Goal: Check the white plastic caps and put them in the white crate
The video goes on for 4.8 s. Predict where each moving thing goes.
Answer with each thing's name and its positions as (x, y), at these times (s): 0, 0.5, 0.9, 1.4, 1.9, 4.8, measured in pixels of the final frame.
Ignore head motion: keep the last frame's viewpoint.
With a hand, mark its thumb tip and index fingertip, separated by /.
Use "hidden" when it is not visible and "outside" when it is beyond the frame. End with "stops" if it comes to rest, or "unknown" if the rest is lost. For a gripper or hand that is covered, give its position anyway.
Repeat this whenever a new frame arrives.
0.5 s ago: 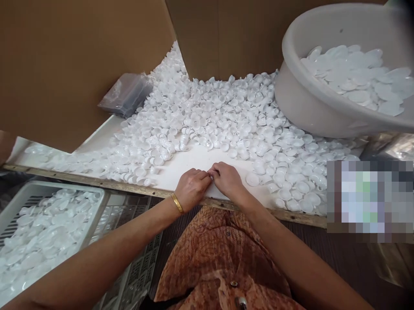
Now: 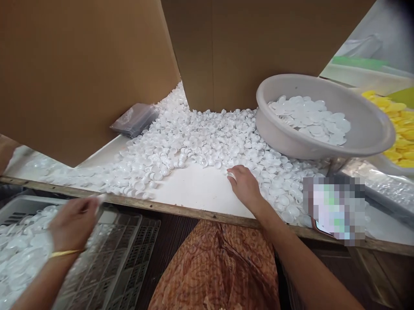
left hand: (112, 194)/(112, 197) (141, 186)/(143, 181) (225, 172)/(224, 174) (206, 190)/(206, 193) (213, 191)/(209, 194) unknown
right hand: (231, 176)/(228, 170) (238, 199)/(238, 198) (230, 191)/(225, 186) (216, 187)/(212, 184) (216, 182)/(213, 188) (287, 135)/(286, 117)

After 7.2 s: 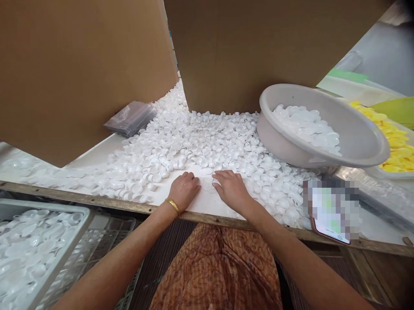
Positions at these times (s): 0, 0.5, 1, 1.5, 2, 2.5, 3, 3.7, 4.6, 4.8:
white plastic cap: hidden hidden hidden (181, 168) (200, 179) (203, 176) (203, 174) hidden hidden hidden
left hand: (198, 185)/(195, 185) (190, 183)/(187, 189) (202, 177)/(203, 171) (184, 172)/(186, 168) (195, 177)/(195, 179) (200, 178)/(197, 182) (201, 179)/(199, 182) (110, 196)/(108, 199) (40, 262)/(36, 276) unknown
right hand: (214, 183)/(212, 177) (205, 175)/(206, 174) (213, 173)/(210, 171) (207, 177)/(204, 175) (203, 182)/(202, 180) (204, 180)/(202, 172) (203, 173)/(202, 175) (215, 179)/(210, 178) (190, 195)/(187, 191) (189, 196)/(186, 191)

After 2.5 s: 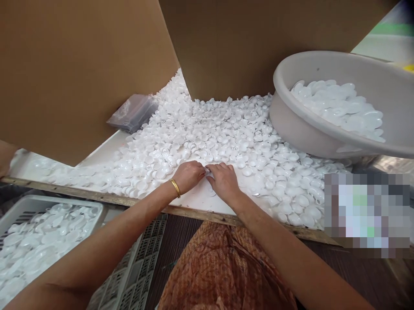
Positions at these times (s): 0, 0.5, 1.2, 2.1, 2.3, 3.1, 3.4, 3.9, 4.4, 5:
left hand: (204, 174)/(202, 178) (206, 175)/(204, 177) (112, 196)/(112, 199) (65, 252)/(64, 263) unknown
right hand: (209, 176)/(207, 168) (208, 168)/(207, 170) (220, 176)/(215, 173) (194, 192)/(191, 188) (193, 193)/(191, 188) (197, 186)/(197, 177) (197, 185)/(198, 178) (199, 176)/(196, 172) (198, 175)/(199, 178) (199, 174)/(199, 176)

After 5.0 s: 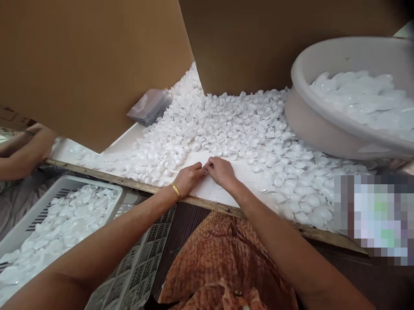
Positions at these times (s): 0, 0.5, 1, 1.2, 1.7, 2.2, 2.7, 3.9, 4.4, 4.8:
left hand: (206, 174)/(205, 178) (86, 201)/(86, 209) (167, 174)/(168, 175) (176, 173)/(176, 177) (199, 175)/(200, 177) (203, 175)/(199, 178) (206, 172)/(203, 176) unknown
right hand: (207, 166)/(207, 168) (219, 185)/(221, 176) (219, 165)/(216, 165) (209, 167)/(205, 167) (205, 174)/(202, 171) (205, 168)/(204, 172) (207, 166)/(204, 167) (230, 176)/(227, 171) (215, 186)/(214, 182) (201, 183)/(199, 174)

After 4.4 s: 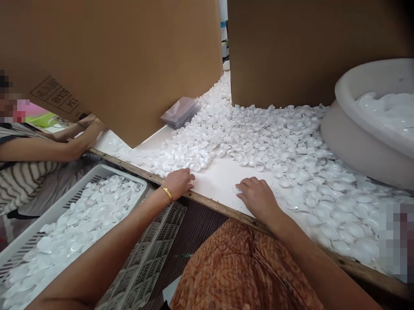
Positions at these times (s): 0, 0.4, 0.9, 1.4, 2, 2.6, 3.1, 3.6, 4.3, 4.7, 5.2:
white plastic cap: hidden hidden hidden (224, 182) (225, 181) hidden hidden hidden (230, 179) (212, 178) hidden
left hand: (194, 184)/(194, 182) (207, 178)/(208, 175) (213, 177)/(214, 177) (221, 181)/(221, 184) (221, 185)/(222, 185) (221, 192)/(219, 192) (220, 190)/(220, 190) (221, 194)/(221, 193) (229, 180)/(228, 182) (204, 178)/(205, 178) unknown
right hand: (240, 193)/(238, 190) (225, 188)/(224, 179) (227, 187)/(225, 178) (227, 186)/(226, 179) (226, 186)/(226, 181) (225, 180)/(227, 185) (227, 178)/(226, 183) (228, 183)/(225, 186) (238, 180)/(233, 177) (242, 182)/(236, 174) (243, 192)/(241, 190)

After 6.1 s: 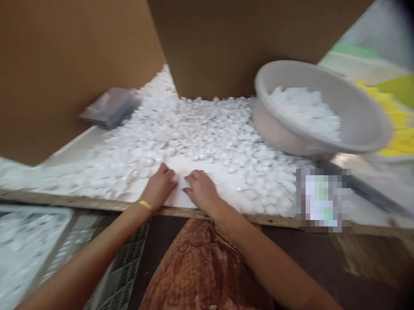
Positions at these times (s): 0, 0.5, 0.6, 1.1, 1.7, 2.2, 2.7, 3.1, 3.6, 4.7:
white plastic cap: hidden (184, 176) (188, 177) (185, 179) (184, 178) (165, 178) (175, 181) stops
left hand: (176, 180)/(175, 179) (182, 180)/(183, 181) (187, 181)/(186, 182) (186, 184)/(185, 188) (184, 186)/(183, 188) (166, 177)/(168, 180) (172, 182)/(177, 184) (168, 181)/(171, 184) (175, 184)/(178, 185) (169, 183)/(174, 180)
right hand: (184, 190)/(185, 182) (185, 185)/(188, 180) (187, 183)/(188, 179) (189, 177)/(187, 178) (186, 176)/(184, 179) (194, 177)/(189, 171) (167, 189)/(164, 187) (171, 187)/(165, 185) (181, 180)/(177, 178) (178, 184)/(178, 184)

